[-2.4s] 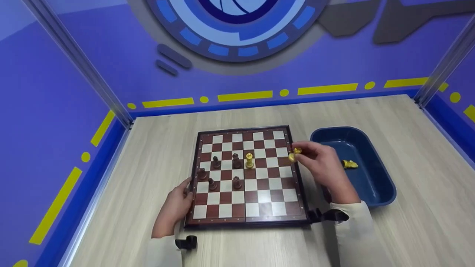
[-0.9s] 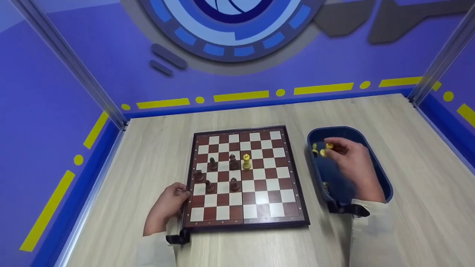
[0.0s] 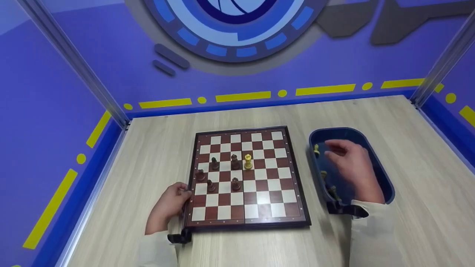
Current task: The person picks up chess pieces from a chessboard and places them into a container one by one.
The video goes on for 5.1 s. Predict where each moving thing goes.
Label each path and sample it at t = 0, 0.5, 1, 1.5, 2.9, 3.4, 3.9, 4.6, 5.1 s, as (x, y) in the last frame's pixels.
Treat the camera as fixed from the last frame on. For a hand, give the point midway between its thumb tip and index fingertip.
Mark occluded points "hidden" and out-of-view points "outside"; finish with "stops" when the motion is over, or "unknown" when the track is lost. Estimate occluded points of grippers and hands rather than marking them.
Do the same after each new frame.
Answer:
tall gold chess queen: (248, 162) (248, 162) (248, 162) (248, 162) (249, 161) (251, 158) (257, 155) (275, 150) (294, 147)
right hand: (328, 150) (314, 151) (291, 153) (274, 153) (251, 161) (254, 156) (260, 153) (278, 149) (296, 146)

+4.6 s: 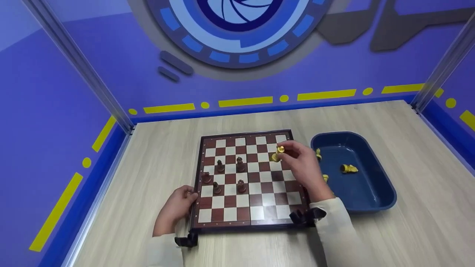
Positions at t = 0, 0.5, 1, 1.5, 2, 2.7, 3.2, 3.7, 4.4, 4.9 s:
tall gold chess queen: (278, 154) (296, 151) (312, 151) (321, 151) (326, 153) stops
right hand: (280, 153) (298, 150) (314, 149) (323, 149) (327, 151) (328, 152) (319, 153) (301, 156) (281, 162) (268, 166)

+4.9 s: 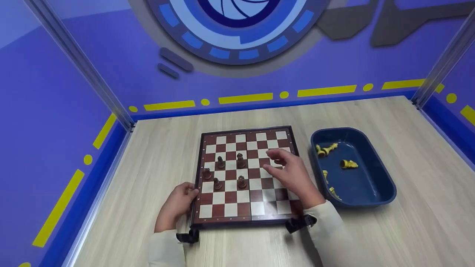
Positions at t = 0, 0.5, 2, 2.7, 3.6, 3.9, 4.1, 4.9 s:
dark brown chess piece: (242, 182) (242, 182) (242, 182) (242, 180) (257, 171) (264, 168) (269, 166) (290, 159)
right hand: (268, 162) (257, 168) (241, 182) (243, 177) (256, 171) (264, 167) (269, 164) (290, 156)

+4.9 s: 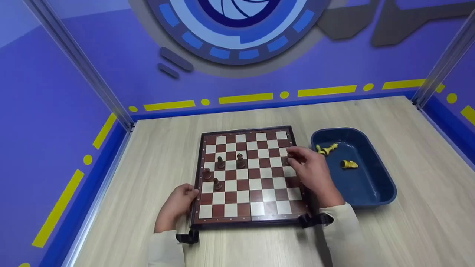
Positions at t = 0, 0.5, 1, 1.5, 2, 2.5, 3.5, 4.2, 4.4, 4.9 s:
dark brown chess piece: (290, 159) (299, 156) (307, 153) (318, 151) (327, 151) hidden hidden (339, 171) stops
right hand: (290, 156) (300, 153) (310, 150) (320, 148) (327, 149) (325, 150) (305, 151) (282, 153) (278, 154) (267, 158)

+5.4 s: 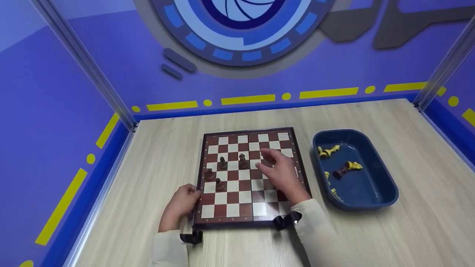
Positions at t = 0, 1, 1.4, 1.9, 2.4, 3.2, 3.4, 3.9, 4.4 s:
tall dark brown chess piece: (243, 161) (243, 161) (242, 161) (242, 160) (242, 161) (246, 160) (249, 161) (256, 160) (264, 158)
right hand: (261, 160) (247, 162) (244, 161) (241, 160) (241, 160) (245, 159) (248, 159) (255, 159) (264, 157)

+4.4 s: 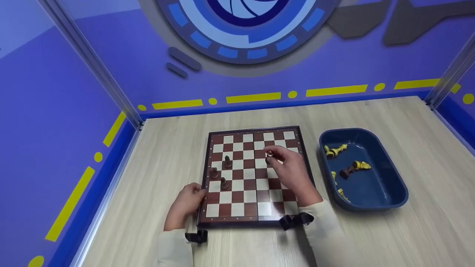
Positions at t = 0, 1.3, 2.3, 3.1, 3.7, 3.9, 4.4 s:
tall dark brown chess piece: (269, 157) (300, 146) (320, 146) (332, 146) hidden hidden hidden
right hand: (269, 156) (301, 143) (322, 142) (334, 142) (335, 140) (332, 140) (323, 139)

